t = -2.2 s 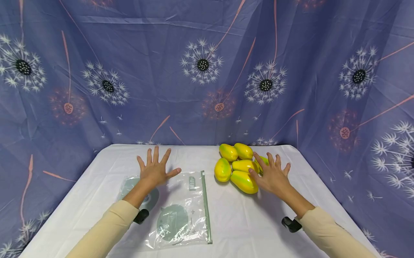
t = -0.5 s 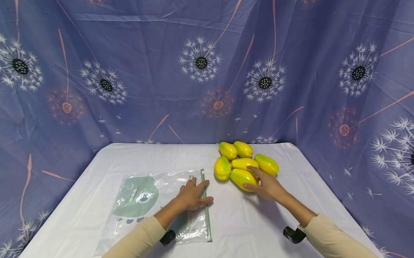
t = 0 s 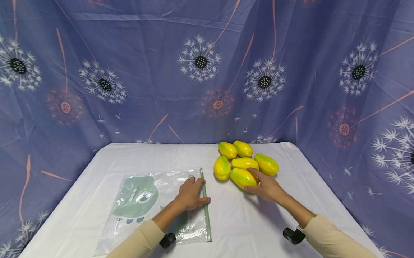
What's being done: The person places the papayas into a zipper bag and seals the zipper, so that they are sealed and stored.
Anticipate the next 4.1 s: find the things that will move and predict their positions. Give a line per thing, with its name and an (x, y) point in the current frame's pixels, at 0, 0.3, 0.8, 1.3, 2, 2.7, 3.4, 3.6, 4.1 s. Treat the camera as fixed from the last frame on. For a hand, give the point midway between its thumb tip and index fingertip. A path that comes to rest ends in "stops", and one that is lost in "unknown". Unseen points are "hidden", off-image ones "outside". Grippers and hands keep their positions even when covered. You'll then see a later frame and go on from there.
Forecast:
clear zipper bag with green print: (159, 207) (159, 207) (159, 208) (159, 205) (160, 203) (160, 200) (162, 197) (163, 196) (165, 193)
yellow-green papaya: (244, 180) (244, 179) (244, 179) (246, 177) (246, 168) (225, 171) (215, 177) (216, 177) (213, 179)
left hand: (207, 193) (207, 193) (204, 192) (199, 188) (198, 183) (197, 178) (196, 173) (196, 171) (195, 170)
right hand: (247, 179) (248, 180) (248, 181) (249, 179) (251, 168) (231, 171) (220, 177) stops

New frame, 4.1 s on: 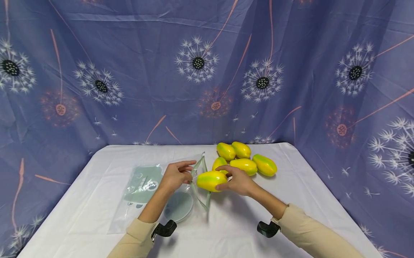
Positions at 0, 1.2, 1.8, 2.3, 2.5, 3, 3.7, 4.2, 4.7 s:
yellow-green papaya: (212, 181) (201, 180) (197, 183) (194, 185) (191, 185) stops
right hand: (216, 180) (205, 180) (203, 181) (201, 184) (201, 185) (202, 182) (225, 170) (223, 168) (219, 167)

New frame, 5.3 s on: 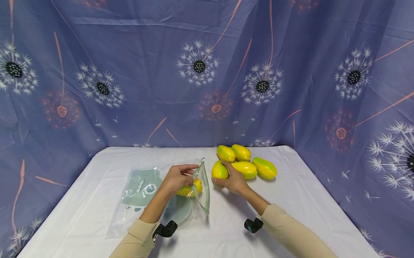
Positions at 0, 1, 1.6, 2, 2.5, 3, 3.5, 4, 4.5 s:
yellow-green papaya: (220, 172) (221, 170) (219, 173) (218, 177) (216, 181) (213, 182) (209, 183) (205, 183) (202, 185)
right hand: (218, 172) (220, 170) (219, 173) (217, 178) (218, 181) (216, 183) (212, 183) (211, 184) (207, 184)

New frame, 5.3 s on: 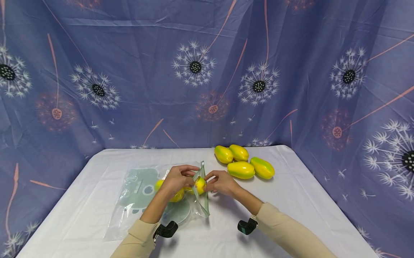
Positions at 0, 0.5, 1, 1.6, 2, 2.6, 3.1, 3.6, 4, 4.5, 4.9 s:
yellow-green papaya: (241, 170) (241, 170) (241, 170) (241, 170) (241, 170) (239, 170) (239, 171) (239, 171) (236, 173) (229, 178) (223, 182)
right hand: (204, 187) (201, 188) (209, 180) (232, 165) (241, 162) (243, 167) (243, 170) (242, 171) (240, 173) (233, 179) (227, 183)

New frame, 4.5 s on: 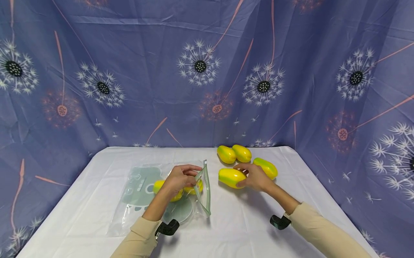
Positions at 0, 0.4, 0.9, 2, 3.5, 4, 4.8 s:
yellow-green papaya: (232, 178) (227, 182) (221, 189) (209, 197) (198, 198) (193, 197) (190, 197)
right hand: (236, 179) (230, 183) (226, 189) (213, 197) (209, 198) (204, 199) (204, 200)

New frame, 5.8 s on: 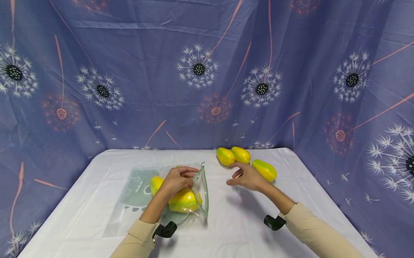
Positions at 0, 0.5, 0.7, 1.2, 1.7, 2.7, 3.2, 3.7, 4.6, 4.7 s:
yellow-green papaya: (265, 171) (265, 171) (265, 171) (265, 171) (264, 171) (257, 172) (242, 175) (223, 182) (206, 187) (205, 187)
right hand: (228, 177) (256, 161) (261, 160) (267, 165) (267, 169) (260, 171) (245, 174) (225, 182) (207, 188) (208, 188)

